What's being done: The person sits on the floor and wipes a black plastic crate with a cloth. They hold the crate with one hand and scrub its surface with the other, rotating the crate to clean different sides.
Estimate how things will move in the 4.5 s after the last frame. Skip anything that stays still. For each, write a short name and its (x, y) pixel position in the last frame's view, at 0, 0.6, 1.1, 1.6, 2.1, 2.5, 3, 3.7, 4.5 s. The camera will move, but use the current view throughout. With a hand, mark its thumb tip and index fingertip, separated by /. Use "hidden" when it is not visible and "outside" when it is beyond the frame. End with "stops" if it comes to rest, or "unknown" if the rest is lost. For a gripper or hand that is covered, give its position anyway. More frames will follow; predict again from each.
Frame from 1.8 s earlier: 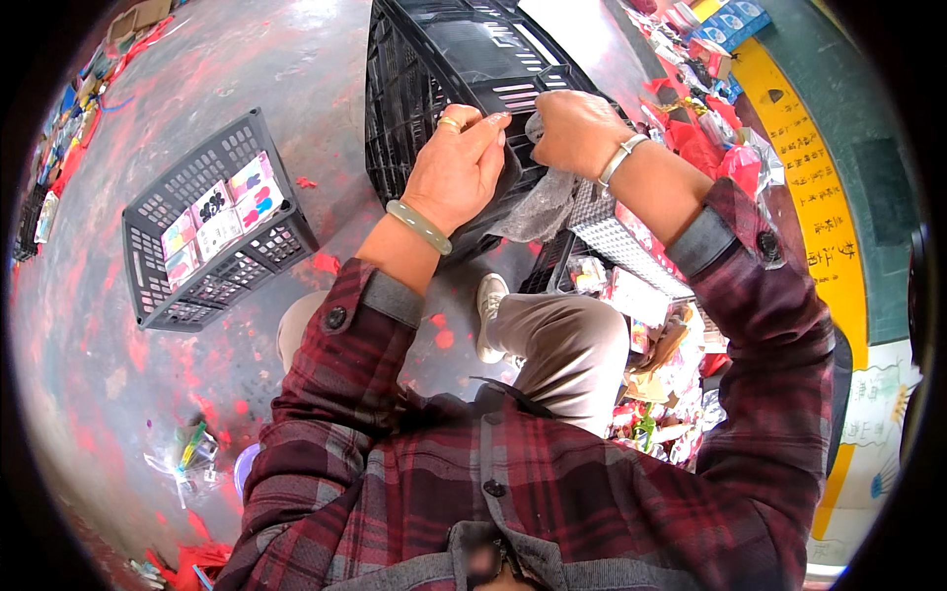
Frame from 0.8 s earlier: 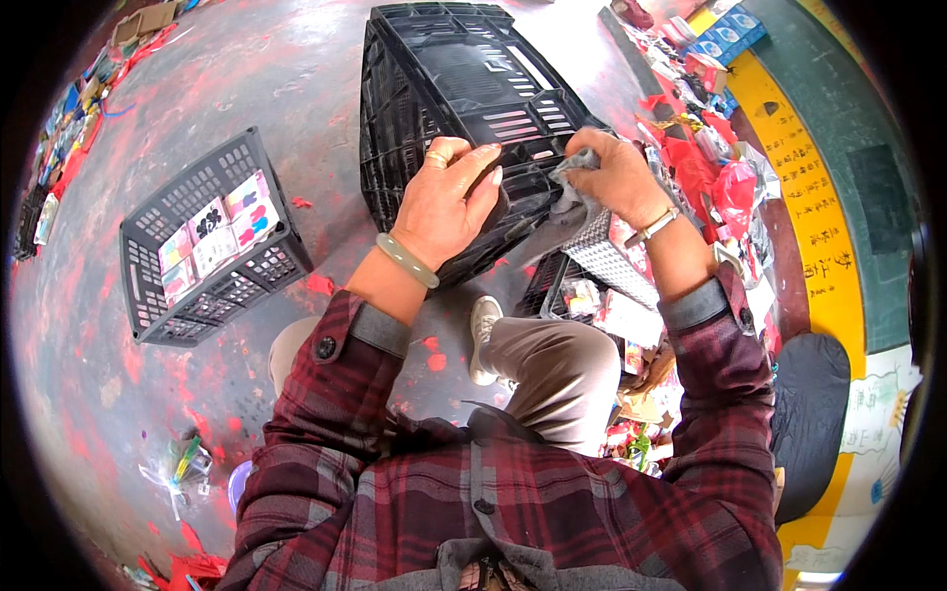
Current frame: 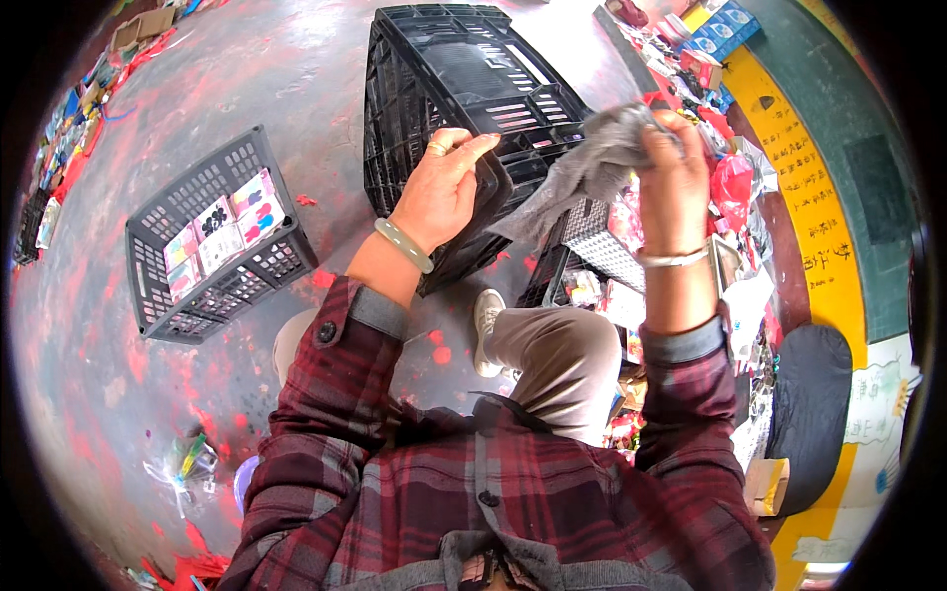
black plastic crate: (466, 126) (489, 124) (500, 135) (497, 134) (491, 138) (501, 144) (501, 147) (499, 155) (507, 152)
gray cleaning cloth: (592, 163) (544, 161) (588, 179) (524, 185) (524, 197) (500, 269) (531, 212) stops
left hand: (469, 168)/(495, 140) (451, 178)/(488, 141) (488, 168)/(487, 135) (488, 171)/(482, 142) (489, 175)/(489, 144) (498, 183)/(485, 139) (508, 187)/(500, 149) (517, 191)/(506, 148) (506, 189)/(501, 151)
right hand: (637, 133)/(642, 116) (554, 209)/(547, 179) (569, 191)/(580, 172) (515, 215)/(511, 191) (514, 216)/(515, 198) (546, 257)/(537, 240) (534, 201)/(553, 197) (517, 213)/(531, 214) (545, 201)/(559, 195)

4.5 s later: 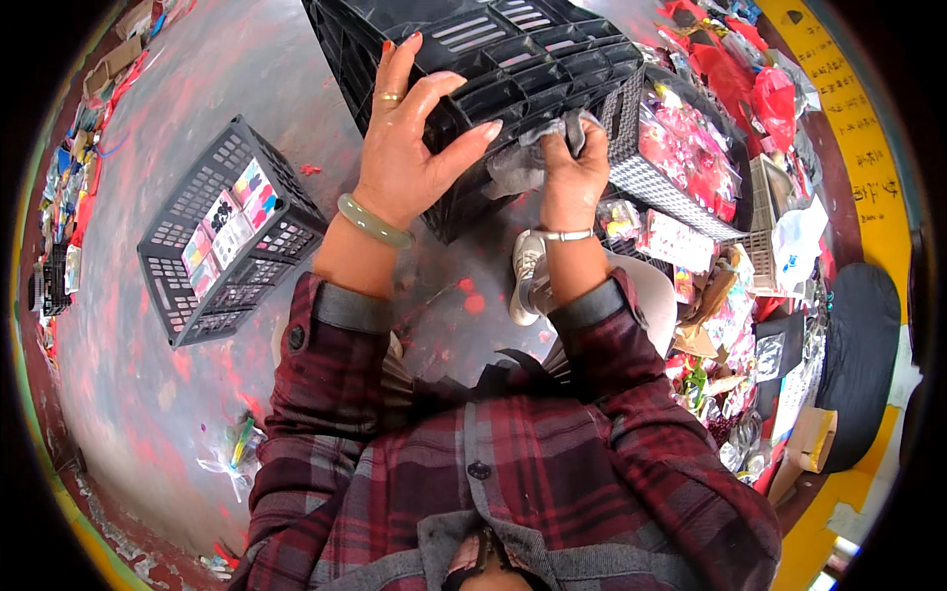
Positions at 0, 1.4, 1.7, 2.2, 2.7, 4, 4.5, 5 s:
black plastic crate: (471, 81) (464, 77) (463, 66) (476, 62) (493, 61) (498, 51) (493, 51) (502, 54)
gray cleaning cloth: (533, 154) (571, 128) (574, 121) (556, 139) (585, 132) (563, 117) (553, 113) (615, 86)
right hand: (548, 130)/(564, 121) (579, 108)/(592, 100) (576, 106)/(596, 101) (544, 141)/(559, 132) (597, 124)/(607, 110) (561, 121)/(581, 99) (557, 119)/(564, 99) (604, 106)/(607, 76)

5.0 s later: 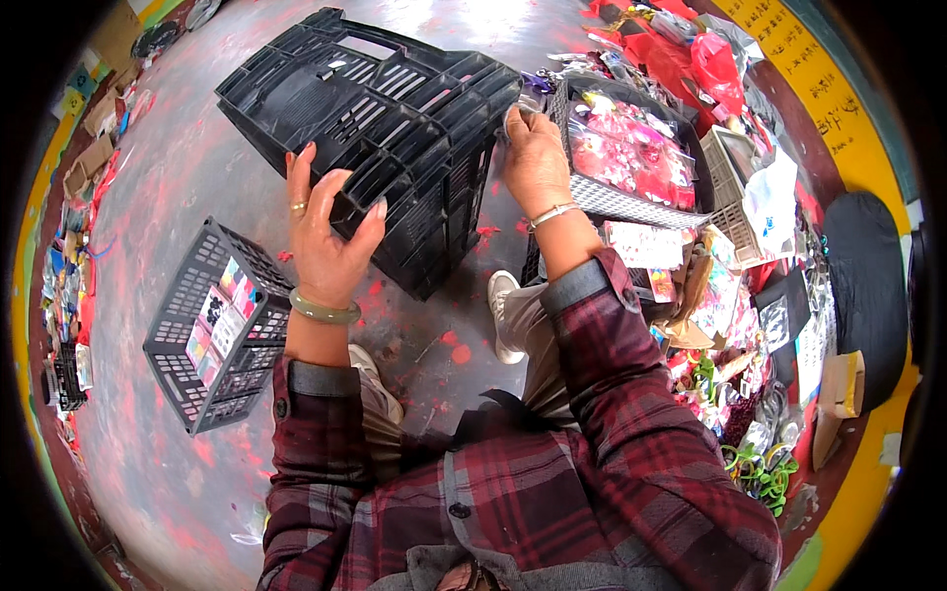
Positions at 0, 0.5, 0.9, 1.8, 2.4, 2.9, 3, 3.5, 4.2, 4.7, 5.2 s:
black plastic crate: (385, 136) (375, 132) (365, 132) (363, 137) (358, 132) (356, 136) (356, 140) (352, 147) (358, 159) (371, 149) (350, 160)
gray cleaning cloth: (518, 118) (500, 136) (507, 110) (500, 135) (495, 120) (448, 123) (448, 108) (451, 181) (481, 206) (464, 205) (431, 191)
left hand: (375, 206)/(350, 173) (387, 196)/(357, 164) (385, 201)/(358, 168) (396, 202)/(361, 167) (399, 198)/(366, 164) (407, 201)/(365, 162) (410, 202)/(367, 161) (405, 213)/(368, 155) (362, 232)/(331, 198) (414, 242)/(375, 228) (384, 213)/(354, 219)
right hand: (513, 141)/(508, 111) (512, 140)/(508, 110) (521, 108)/(518, 74) (514, 120)/(508, 93) (498, 135)/(486, 102) (477, 147)/(452, 115) (469, 144)/(445, 112) (474, 183)/(460, 153) (496, 192)/(486, 175) (472, 194)/(465, 182) (431, 157)/(440, 156)

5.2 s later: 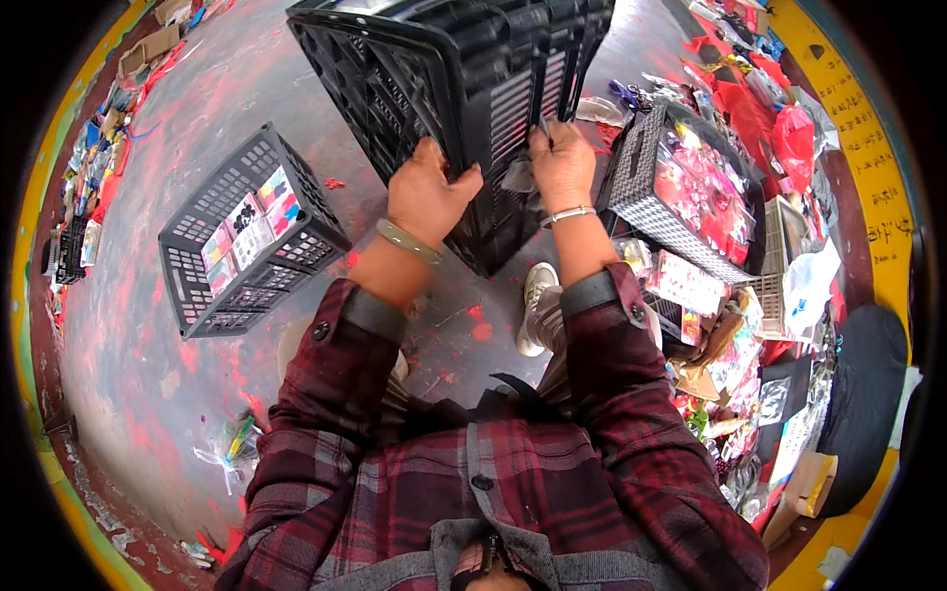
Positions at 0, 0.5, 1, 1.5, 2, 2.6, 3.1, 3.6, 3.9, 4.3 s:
black plastic crate: (459, 106) (432, 113) (430, 111) (438, 110) (439, 102) (456, 100) (449, 90) stops
gray cleaning cloth: (524, 165) (541, 132) (517, 83) (533, 167) (599, 124) (565, 136) (542, 91) (551, 98) (550, 101) (563, 135)
left hand: (476, 170)/(443, 166) (444, 135)/(404, 146) (459, 129)/(414, 137) (466, 128)/(422, 135) (447, 127)/(406, 135) (436, 114)/(396, 128) (436, 120)/(402, 127) (432, 113)/(400, 117) stops
right hand: (535, 133)/(543, 135) (561, 109)/(550, 83) (518, 118)/(509, 84) (523, 116)/(529, 115) (634, 99)/(616, 81) (563, 117)/(552, 94) (546, 72)/(542, 60) (543, 62)/(534, 49) (532, 63)/(526, 56) (547, 101)/(538, 96)

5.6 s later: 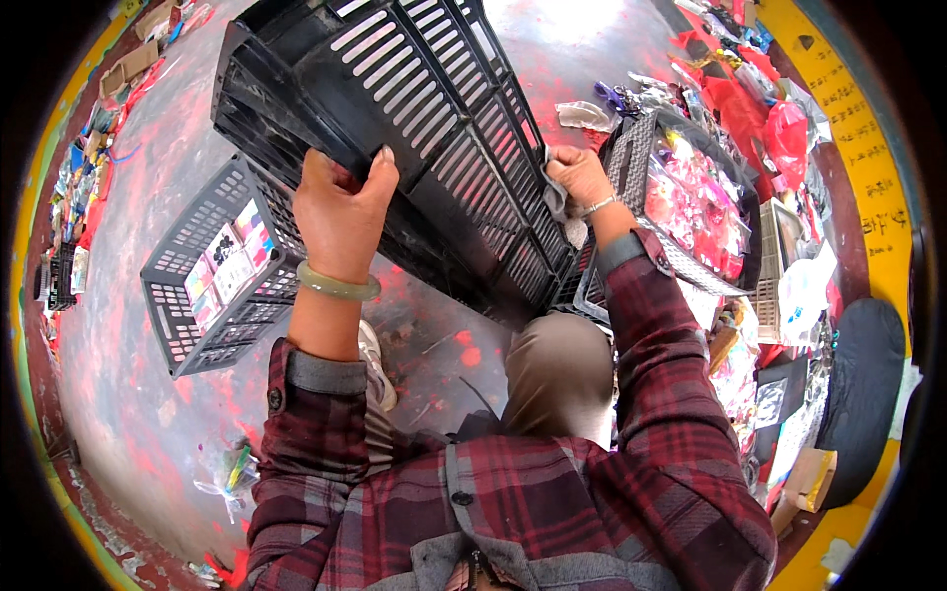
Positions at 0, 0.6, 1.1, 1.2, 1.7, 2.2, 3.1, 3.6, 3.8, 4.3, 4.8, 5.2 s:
black plastic crate: (407, 145) (404, 141) (371, 138) (368, 141) (361, 149) (371, 154) (370, 166) (380, 169) (377, 169) (375, 173) (379, 178) (375, 181)
gray cleaning cloth: (561, 199) (553, 127) (440, 95) (440, 96) (457, 133) (479, 151) (489, 173) (518, 192) (586, 207) (515, 199) (523, 217) (523, 196)
left hand: (389, 152)/(354, 171) (388, 150)/(355, 157) (379, 139)/(340, 157) (378, 138)/(340, 160) (373, 140)/(336, 160) (376, 132)/(339, 158) (378, 136)/(336, 157) (351, 119)/(316, 154) (345, 125)/(313, 153) (347, 126)/(315, 154) (358, 123)/(323, 154) (350, 122)/(319, 154)
right hand: (544, 163)/(535, 156) (559, 113)/(550, 102) (446, 89)/(448, 73) (452, 94)/(453, 78) (463, 119)/(467, 107) (481, 146)/(487, 134) (496, 156)/(499, 141) (524, 185)/(526, 178) (613, 184)/(613, 176) (511, 200)/(514, 195) (513, 197)/(519, 181) (530, 205)/(524, 192)

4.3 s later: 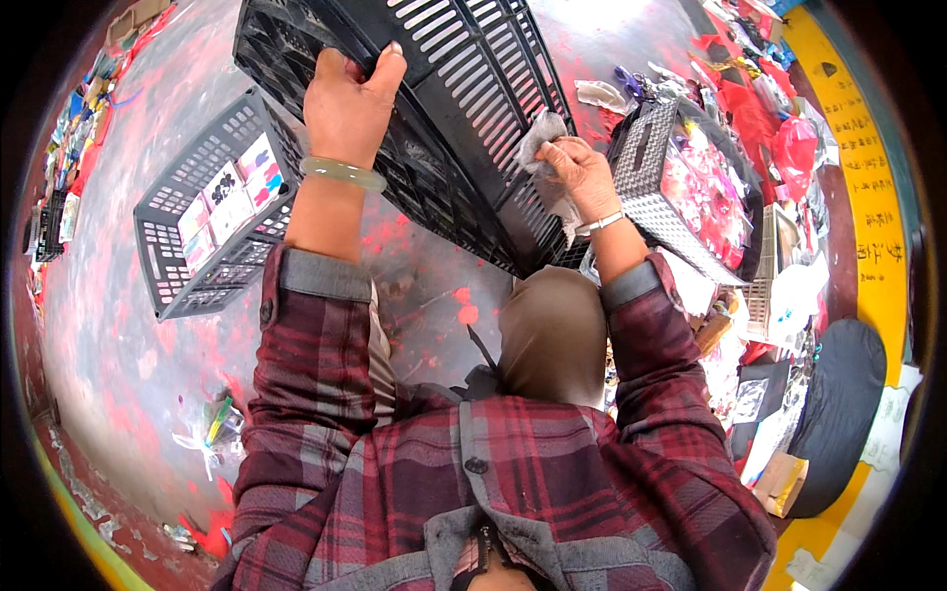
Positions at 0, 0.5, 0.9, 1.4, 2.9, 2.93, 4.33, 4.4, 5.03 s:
black plastic crate: (420, 103) (424, 109) (419, 112) (423, 118) (444, 92) (443, 93) (431, 91) (431, 89) (423, 96)
gray cleaning cloth: (543, 155) (547, 175) (551, 154) (504, 197) (554, 207) (556, 206) (607, 204) (608, 214) (578, 172)
left hand: (401, 52)/(358, 79) (414, 51)/(367, 79) (406, 49)/(362, 79) (406, 51)/(360, 79) (378, 42)/(346, 78) (379, 42)/(346, 78) (360, 43)/(333, 79) (354, 45)/(326, 82) (380, 56)/(319, 65)
right hand: (540, 156)/(542, 152) (539, 154)/(546, 141) (557, 164)/(553, 150) (521, 212)/(510, 200) (554, 214)/(561, 203) (554, 215)/(561, 205) (624, 184)/(623, 182) (626, 188)/(624, 186) (582, 169)/(586, 155)

